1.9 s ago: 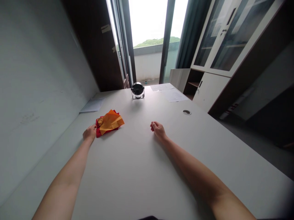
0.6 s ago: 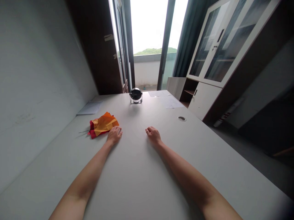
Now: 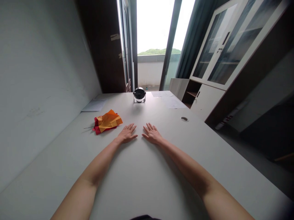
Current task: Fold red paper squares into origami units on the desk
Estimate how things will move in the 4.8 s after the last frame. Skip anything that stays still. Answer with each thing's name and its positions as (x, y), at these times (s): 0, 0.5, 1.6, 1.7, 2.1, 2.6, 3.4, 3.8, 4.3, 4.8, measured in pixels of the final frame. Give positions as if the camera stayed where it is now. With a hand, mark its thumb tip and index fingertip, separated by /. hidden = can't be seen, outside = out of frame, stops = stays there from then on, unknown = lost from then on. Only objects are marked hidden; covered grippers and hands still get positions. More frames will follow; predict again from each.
left hand: (137, 136)/(137, 126) (138, 137)/(137, 125) (135, 136)/(136, 130) (135, 136)/(136, 130) (135, 136)/(136, 130) (135, 136)/(137, 130) (135, 135)/(136, 130) (129, 129)/(131, 128) (122, 128)/(120, 124) (123, 126)/(122, 119)

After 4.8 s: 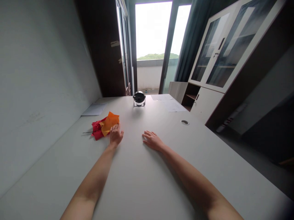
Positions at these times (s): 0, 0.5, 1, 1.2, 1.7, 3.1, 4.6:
orange paper square: (110, 123) (138, 129) (138, 131) (139, 131) (140, 136) stops
left hand: (123, 130)/(122, 123) (139, 140)/(142, 141) (134, 137)/(136, 134) (135, 139)/(137, 136) (135, 139)/(135, 130) (131, 133)/(130, 129) (140, 142)/(143, 139)
right hand: (145, 142)/(142, 135) (157, 128)/(154, 127) (144, 137)/(141, 135) (146, 137)/(144, 136) (146, 140)/(145, 132) (152, 133)/(151, 131) (152, 132)/(151, 127)

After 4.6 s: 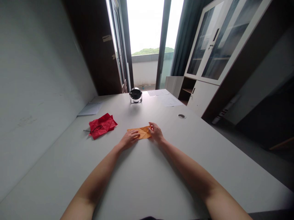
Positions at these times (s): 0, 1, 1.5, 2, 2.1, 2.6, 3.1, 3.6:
orange paper square: (140, 133) (138, 133) (138, 133) (139, 134) (139, 134) (140, 136) (138, 138) (138, 138)
right hand: (150, 128)/(149, 123) (145, 133)/(144, 135) (144, 134)/(141, 134) stops

